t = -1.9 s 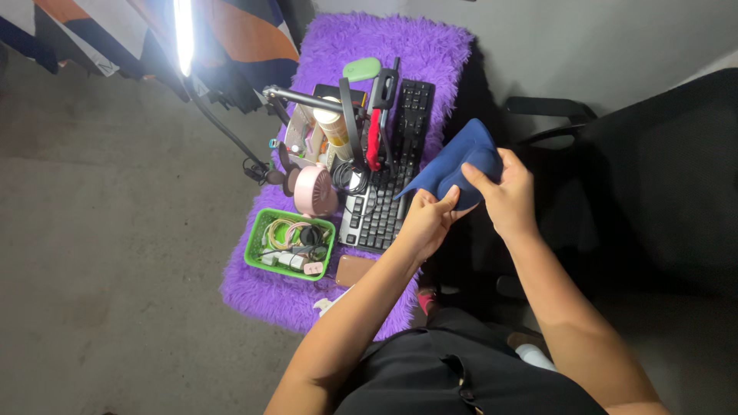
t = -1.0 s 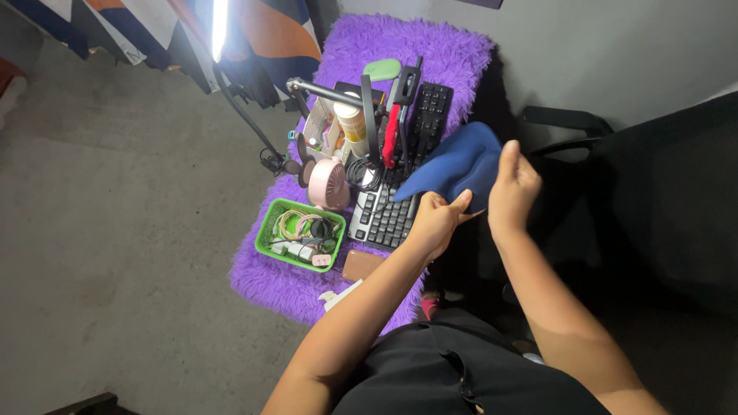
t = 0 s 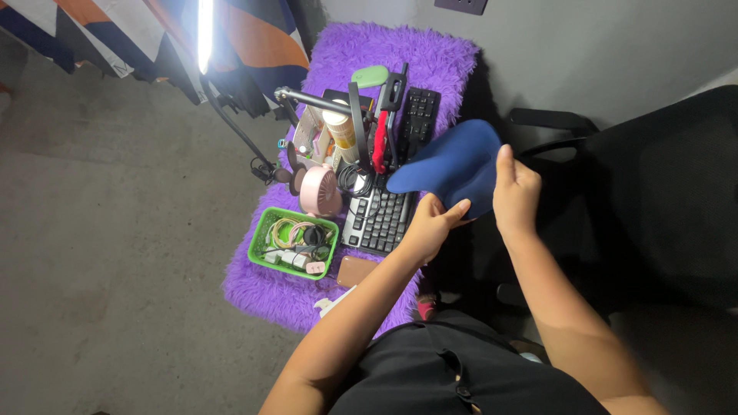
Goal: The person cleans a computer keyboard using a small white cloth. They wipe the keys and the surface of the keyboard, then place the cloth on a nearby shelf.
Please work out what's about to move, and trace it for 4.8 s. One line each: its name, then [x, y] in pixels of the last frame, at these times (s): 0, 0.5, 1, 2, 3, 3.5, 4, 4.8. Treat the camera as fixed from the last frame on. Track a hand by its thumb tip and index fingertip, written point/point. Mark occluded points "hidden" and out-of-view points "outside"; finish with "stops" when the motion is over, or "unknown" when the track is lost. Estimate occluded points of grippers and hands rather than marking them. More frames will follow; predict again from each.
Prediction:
blue mouse pad with wrist rest: [457, 164] [440, 195] [388, 210] [328, 222] [303, 225] [298, 214] [299, 209] [306, 212]
left hand: [466, 200]/[447, 210] [427, 224]/[432, 209] [383, 230]/[390, 213] [336, 256]/[339, 236] [317, 258]/[314, 226] [310, 252]/[308, 217] [317, 253]/[310, 216] [300, 237]/[307, 221]
right hand: [504, 150]/[498, 183] [517, 189]/[508, 194] [426, 208]/[414, 216] [358, 225]/[353, 200] [328, 243]/[315, 216] [336, 213]/[335, 185] [328, 184]/[332, 193] [329, 188]/[322, 182]

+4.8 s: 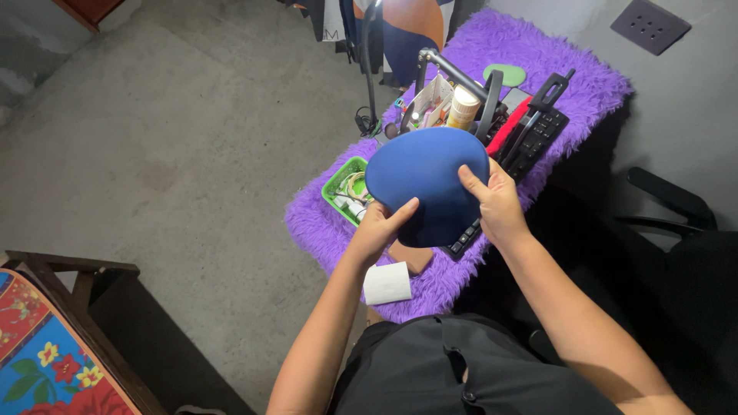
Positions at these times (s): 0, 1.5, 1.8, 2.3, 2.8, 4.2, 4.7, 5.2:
blue mouse pad with wrist rest: [428, 182] [428, 202] [435, 216] [428, 220] [415, 207] [411, 188] [410, 181] [406, 165]
left hand: [415, 203]/[420, 191] [401, 209]/[409, 185] [408, 210]/[418, 189] [402, 219]/[413, 198] [393, 216]/[402, 187] [395, 189]/[408, 177] [391, 184]/[409, 174] [388, 178]/[405, 166]
right hand: [462, 167]/[455, 158] [442, 170]/[454, 136] [421, 195]/[436, 158] [446, 164]/[449, 146] [437, 177]/[445, 139] [448, 184]/[437, 183] [452, 179]/[437, 184] [456, 170]/[429, 174]

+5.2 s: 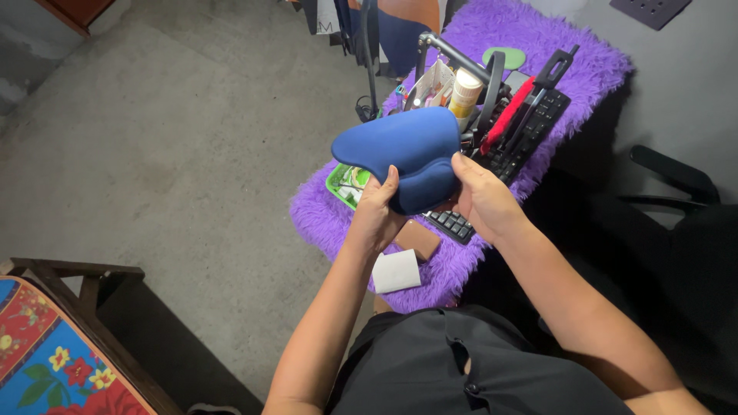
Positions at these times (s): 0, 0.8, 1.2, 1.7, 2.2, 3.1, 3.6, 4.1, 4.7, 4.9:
blue mouse pad with wrist rest: [407, 151] [412, 150] [415, 154] [408, 144] [408, 143] [411, 135] [409, 140] [415, 152] [444, 168] [468, 174]
left hand: [390, 165]/[406, 153] [399, 163]/[414, 149] [396, 163]/[416, 155] [383, 158]/[413, 146] [384, 155]/[415, 144] [384, 156]/[422, 147] [390, 154]/[416, 147] [396, 162]/[416, 154] [397, 160]/[432, 162] [422, 174]/[440, 171]
right hand: [458, 154]/[431, 160] [430, 183]/[429, 156] [468, 144]/[441, 151] [412, 183]/[443, 135] [428, 161]/[448, 132] [418, 170]/[451, 135] [442, 150]/[445, 135] [463, 138]/[446, 146] [480, 155]/[466, 160] [501, 162]/[488, 168]

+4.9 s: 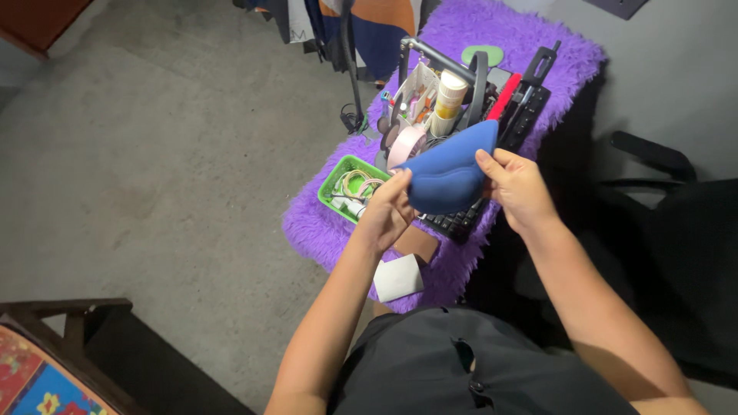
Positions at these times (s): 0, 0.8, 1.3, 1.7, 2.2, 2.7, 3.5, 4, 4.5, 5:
blue mouse pad with wrist rest: [450, 168] [547, 211] [557, 184] [550, 185] [558, 195] [563, 190] [572, 178] [573, 178] [585, 179] [580, 186]
left hand: [405, 171]/[422, 167] [518, 221]/[522, 215] [543, 205]/[538, 223] [546, 209]/[541, 216] [552, 218]/[561, 225] [545, 216]/[547, 214] [560, 213]/[549, 218] [570, 218]/[548, 230] [563, 192]/[571, 178] [572, 198]/[577, 178]
right hand: [481, 154]/[469, 161] [596, 195]/[577, 193] [563, 210]/[581, 189] [578, 196]/[581, 209] [609, 189]/[600, 224] [659, 184]/[614, 199] [610, 176]/[615, 202] [655, 172]/[626, 207] [652, 173]/[619, 172] [608, 187]/[600, 178]

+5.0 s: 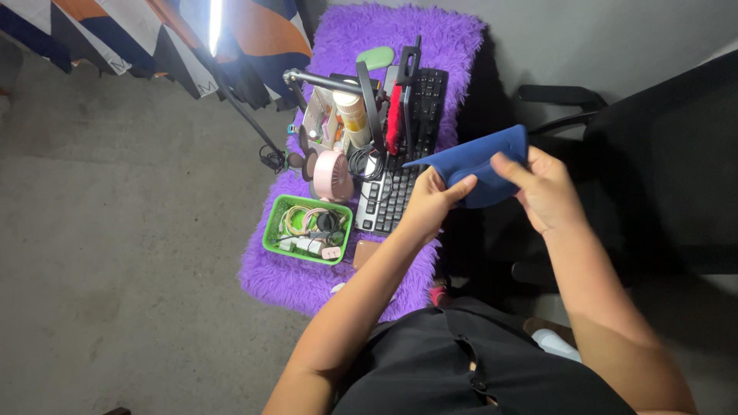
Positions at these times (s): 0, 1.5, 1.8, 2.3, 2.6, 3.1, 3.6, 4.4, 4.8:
blue mouse pad with wrist rest: [479, 165] [495, 215] [496, 218] [486, 204] [484, 207] [458, 179] [476, 204] [465, 202] [462, 172]
left hand: [475, 178]/[475, 158] [485, 202]/[491, 183] [492, 207]/[494, 192] [483, 216]/[487, 194] [477, 217]/[486, 193] [473, 181]/[482, 169] [462, 191]/[471, 177] [455, 181]/[467, 166] [447, 142]/[458, 145]
right hand: [500, 160]/[494, 153] [472, 171]/[485, 174] [489, 150]/[501, 178] [475, 165]/[475, 163] [482, 165]/[479, 162] [458, 180]/[451, 156] [527, 108]/[504, 115] [490, 135]/[479, 145] [471, 161]/[464, 142]

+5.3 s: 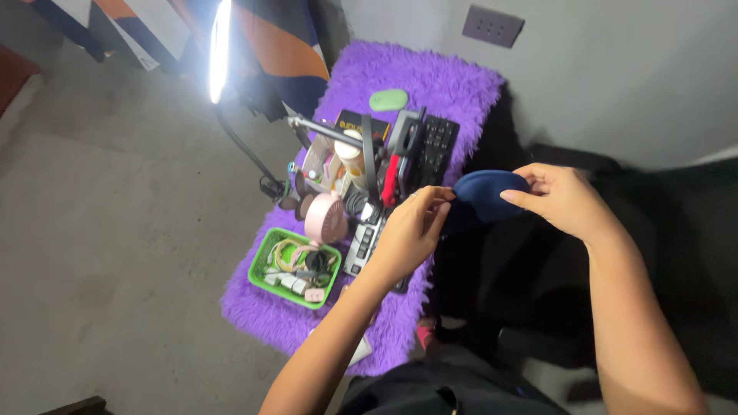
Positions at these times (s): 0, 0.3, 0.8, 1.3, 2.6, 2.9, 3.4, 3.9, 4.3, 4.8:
blue mouse pad with wrist rest: [482, 199] [548, 129] [505, 16] [458, 64] [460, 28] [460, 28] [455, 61] [435, 61] [434, 68] [436, 70]
light green computer mouse: [389, 100] [389, 100] [389, 100] [389, 100] [392, 63] [417, 0] outside stops
left hand: [447, 209]/[448, 197] [446, 153]/[454, 138] [444, 122]/[439, 96] [433, 106]/[428, 85] [418, 95]/[413, 81] [413, 93]/[412, 80] [401, 95]/[404, 85] [400, 96]/[404, 88] [398, 99]/[403, 89] [389, 106]/[392, 97]
right hand: [505, 195]/[507, 182] [537, 134]/[559, 118] [503, 34]/[518, 35] [480, 103]/[496, 101] [399, 97]/[390, 77] [411, 72]/[418, 44] [476, 94]/[504, 75] [456, 93]/[483, 68] [455, 94]/[483, 77] [460, 93]/[473, 78]

